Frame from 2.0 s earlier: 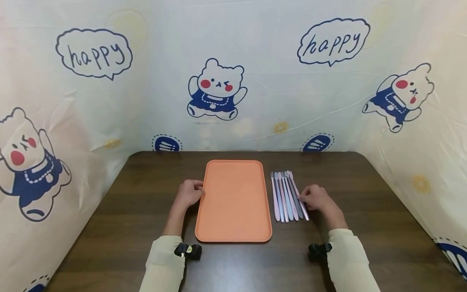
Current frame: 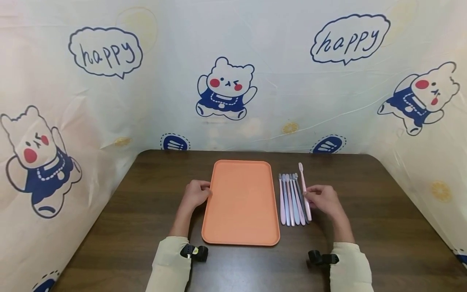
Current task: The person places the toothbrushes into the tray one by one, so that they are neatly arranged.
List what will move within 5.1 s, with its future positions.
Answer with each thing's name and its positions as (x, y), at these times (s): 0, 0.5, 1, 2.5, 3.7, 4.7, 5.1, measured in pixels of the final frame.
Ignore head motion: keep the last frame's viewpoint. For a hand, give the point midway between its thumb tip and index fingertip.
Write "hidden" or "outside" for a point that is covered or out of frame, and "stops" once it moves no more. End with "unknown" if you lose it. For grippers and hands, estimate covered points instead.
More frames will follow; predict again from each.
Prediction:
slim pink toothbrush: (305, 192) (299, 193) (293, 190) (274, 192) (260, 193) (246, 194) (237, 194)
right hand: (299, 193) (293, 192) (286, 192) (267, 193) (254, 193) (239, 194) (230, 195)

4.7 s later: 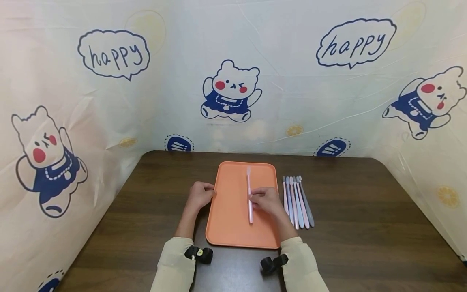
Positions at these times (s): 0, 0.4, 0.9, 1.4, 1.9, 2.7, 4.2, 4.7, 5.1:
slim pink toothbrush: (250, 195) (241, 196) (235, 197) (230, 196) stops
right hand: (243, 196) (234, 197) (227, 198) (222, 197) (219, 197) (220, 196) (249, 190) (257, 190) (266, 189)

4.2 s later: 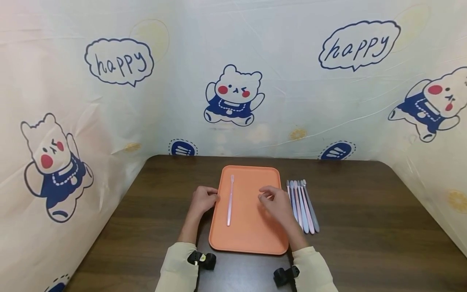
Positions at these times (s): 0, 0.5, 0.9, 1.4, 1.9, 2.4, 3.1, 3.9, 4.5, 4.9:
right hand: (253, 194) (260, 193) (270, 193) (285, 191) (299, 193) (308, 201) (310, 207) stops

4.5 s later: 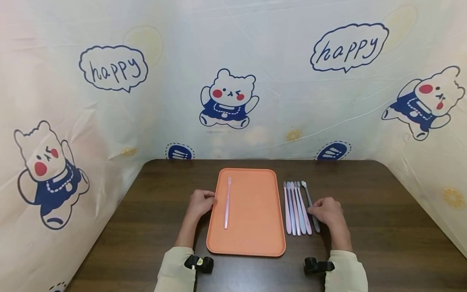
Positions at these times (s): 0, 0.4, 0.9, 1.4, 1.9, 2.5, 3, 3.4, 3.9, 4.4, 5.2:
gray toothbrush: (311, 207) (312, 206) (310, 203) (308, 200) (303, 198) (293, 197) (286, 195) (282, 194) (280, 194) (274, 193) (263, 196)
right hand: (306, 212) (307, 211) (306, 208) (304, 206) (298, 202) (287, 200) (280, 200) (277, 199) (274, 199) (267, 197) (257, 200)

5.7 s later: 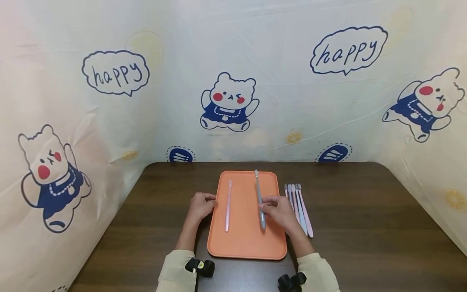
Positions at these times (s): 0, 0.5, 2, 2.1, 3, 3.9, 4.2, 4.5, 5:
gray toothbrush: (260, 200) (257, 202) (241, 206) (240, 206) (236, 207) stops
right hand: (253, 204) (250, 205) (233, 208) (233, 208) (228, 211) (237, 205) (244, 203) (246, 203) (254, 204)

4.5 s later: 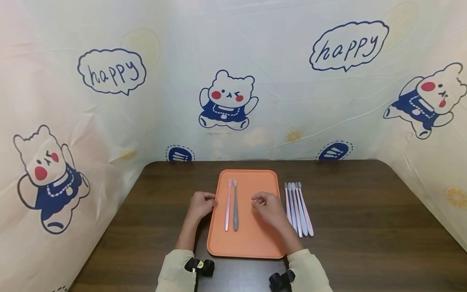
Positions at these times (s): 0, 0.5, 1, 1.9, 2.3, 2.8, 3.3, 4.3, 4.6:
right hand: (246, 202) (253, 203) (258, 202) (275, 199) (286, 198) (295, 199) (301, 204) (302, 209) (303, 210)

